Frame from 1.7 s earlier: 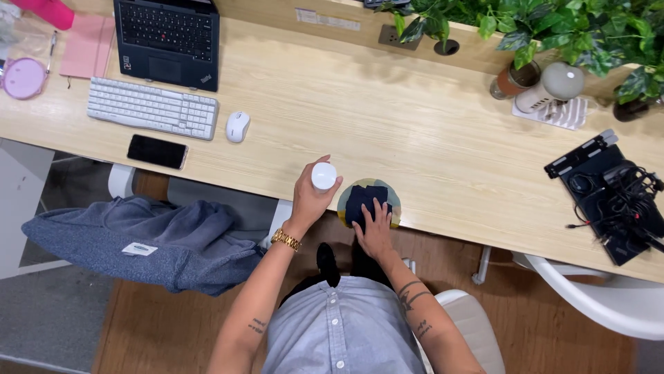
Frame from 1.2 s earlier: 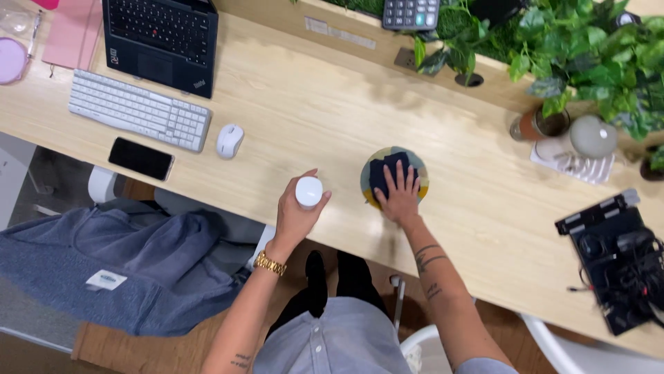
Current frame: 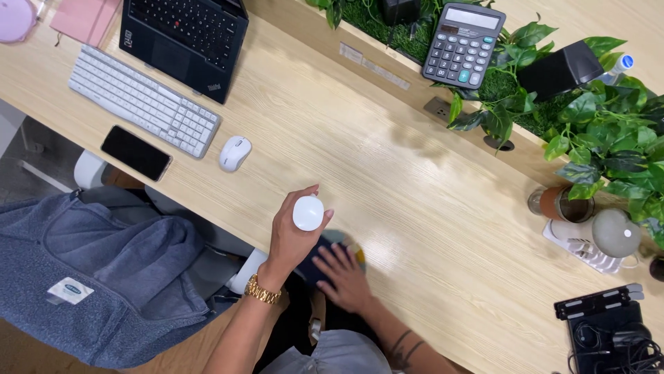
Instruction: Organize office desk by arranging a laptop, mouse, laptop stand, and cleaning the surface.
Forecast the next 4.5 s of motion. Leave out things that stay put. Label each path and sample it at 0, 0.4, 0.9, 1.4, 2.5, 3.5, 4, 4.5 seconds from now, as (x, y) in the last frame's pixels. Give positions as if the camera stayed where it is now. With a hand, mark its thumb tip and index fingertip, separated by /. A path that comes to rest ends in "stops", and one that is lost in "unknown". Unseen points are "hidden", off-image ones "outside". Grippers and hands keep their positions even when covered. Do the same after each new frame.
clear spray bottle with white top: (308, 214) (295, 216) (282, 213) (284, 205) (275, 201) (239, 259) (247, 270) (305, 261)
round navy, grey and yellow cleaning cloth: (332, 260) (426, 151) (349, 135) (354, 192) (377, 106) (378, 152) (292, 239) (406, 232)
left hand: (330, 212)/(317, 189) (318, 213)/(303, 186) (307, 208)/(290, 185) (309, 199)/(291, 174) (300, 195)/(279, 175) (262, 251)/(242, 230) (268, 267)/(254, 240) (328, 266)/(319, 238)
right hand: (319, 285)/(316, 258) (402, 153)/(434, 131) (334, 151)/(339, 120) (354, 203)/(346, 183) (370, 115)/(364, 97) (357, 160)/(370, 136) (270, 261)/(272, 235) (387, 230)/(404, 213)

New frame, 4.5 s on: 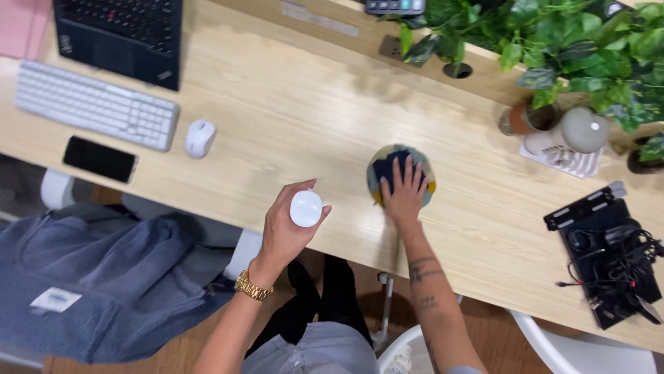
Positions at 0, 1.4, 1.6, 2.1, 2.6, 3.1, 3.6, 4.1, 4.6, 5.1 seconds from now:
clear spray bottle with white top: (305, 210) (289, 169) (267, 198) (274, 251) (334, 269) (417, 232) (430, 186) (421, 174) (438, 199) (430, 224)
round navy, grey and yellow cleaning cloth: (400, 177) (346, 123) (306, 167) (365, 226) (447, 260) (447, 214) (476, 127) (400, 141) (490, 197) (451, 257)
left hand: (328, 210)/(314, 184) (317, 164)/(299, 138) (296, 190)/(275, 167) (302, 248)/(286, 221) (360, 275)/(349, 244) (439, 240)/(432, 210) (454, 191)/(444, 160) (445, 174)/(434, 148) (462, 205)/(454, 176) (455, 231)/(449, 195)
right hand: (382, 180)/(395, 158) (329, 132)/(331, 107) (290, 178)/(285, 155) (346, 236)/(351, 212) (429, 258)/(448, 244) (426, 214)/(445, 196) (455, 125)/(477, 105) (378, 155)/(387, 125) (466, 194)/(490, 177) (430, 259)/(451, 245)

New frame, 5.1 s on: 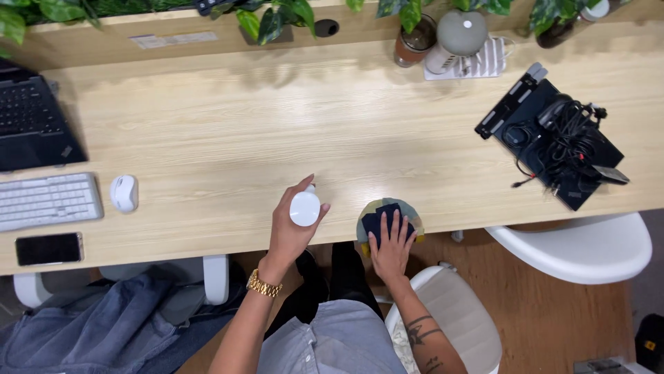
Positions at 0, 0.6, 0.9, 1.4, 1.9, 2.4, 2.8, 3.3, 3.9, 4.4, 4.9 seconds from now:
clear spray bottle with white top: (304, 209) (245, 221) (224, 222) (235, 215) (262, 237) (259, 264) (293, 262) (406, 209) (424, 195) (403, 205) (403, 205)
round navy, grey and yellow cleaning cloth: (389, 225) (353, 106) (288, 116) (310, 213) (426, 194) (311, 246) (401, 232) (459, 198) (447, 194) (452, 210) (452, 210)
left hand: (330, 206)/(313, 175) (272, 209)/(248, 182) (250, 207)/(223, 184) (263, 200)/(236, 173) (291, 229)/(268, 198) (288, 258)/(269, 224) (323, 263)/(306, 228) (428, 217)/(417, 175) (448, 212)/(422, 159) (462, 236)/(452, 237) (461, 148)/(450, 139)
right hand: (371, 235)/(384, 214) (332, 109)/(343, 85) (269, 129)/(269, 102) (296, 232)/(289, 208) (408, 189)/(425, 171) (299, 263)/(293, 242) (393, 240)/(395, 225) (459, 203)/(467, 189) (438, 204)/(443, 191) (511, 214)/(508, 208) (570, 226)/(572, 217)

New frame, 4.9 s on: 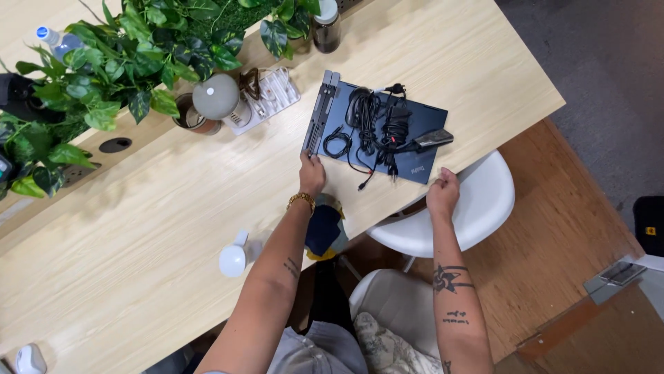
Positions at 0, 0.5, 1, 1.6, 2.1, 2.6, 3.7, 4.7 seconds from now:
black power adapter with bundled cable: (379, 119) (379, 119) (385, 105) (400, 110) (401, 78) (218, 126) (49, 239) (56, 220)
left hand: (314, 156)/(307, 150) (321, 121)/(313, 117) (365, 101)/(344, 93) (381, 116)/(368, 101) (390, 85)/(386, 52) (213, 149)/(214, 100) (42, 265)/(31, 248) (54, 231)/(40, 208)
right hand: (442, 178)/(442, 168) (440, 152)/(440, 146) (438, 125)/(435, 132) (430, 131)/(433, 130) (415, 114)/(411, 114) (262, 127)/(251, 118) (85, 210)/(86, 211) (75, 197)/(93, 205)

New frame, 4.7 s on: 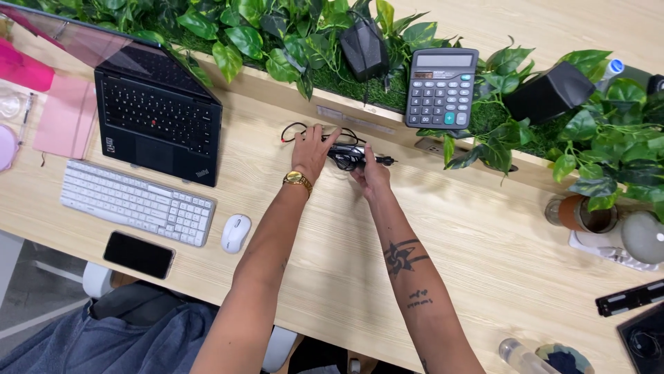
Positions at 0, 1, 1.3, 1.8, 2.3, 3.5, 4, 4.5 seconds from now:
black power adapter with bundled cable: (345, 153) (326, 166) stops
grey folding laptop stand: (631, 297) (631, 297) (631, 297) (637, 274) (627, 275) (491, 291) (419, 267) (408, 271)
left hand: (323, 151)/(338, 127) (604, 273)/(609, 269) (611, 301)/(613, 285) (589, 291)/(593, 266) (595, 292)/(586, 262) (465, 275)/(467, 217) (406, 287)/(398, 269) (386, 277)/(392, 275)
right hand: (367, 144)/(361, 158) (623, 267)/(610, 270) (610, 304)/(602, 304) (593, 315)/(583, 312) (597, 312)/(584, 309) (495, 324)/(515, 297) (398, 298)/(415, 297) (393, 289)/(398, 287)

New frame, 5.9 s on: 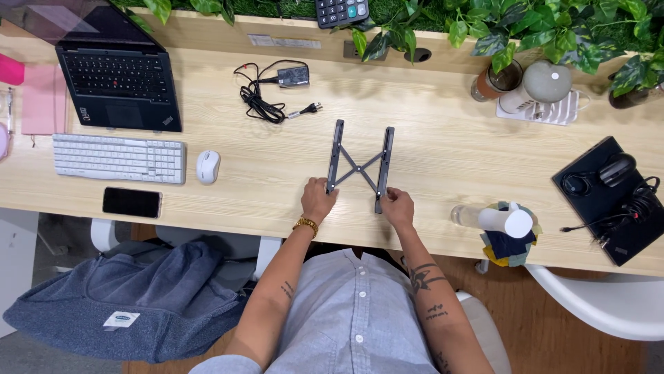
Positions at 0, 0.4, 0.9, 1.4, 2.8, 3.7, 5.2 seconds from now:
left hand: (337, 192)/(328, 183) (344, 181)/(333, 178) (344, 187)/(343, 180) (333, 179)/(338, 178) (336, 154)/(339, 154) (338, 153)/(340, 153) (325, 156)/(335, 144)
right hand: (380, 198)/(387, 190) (370, 185)/(377, 186) (367, 186)/(375, 182) (376, 192)/(386, 189) (387, 170)/(389, 160) (386, 167)/(388, 165) (383, 164)/(384, 150)

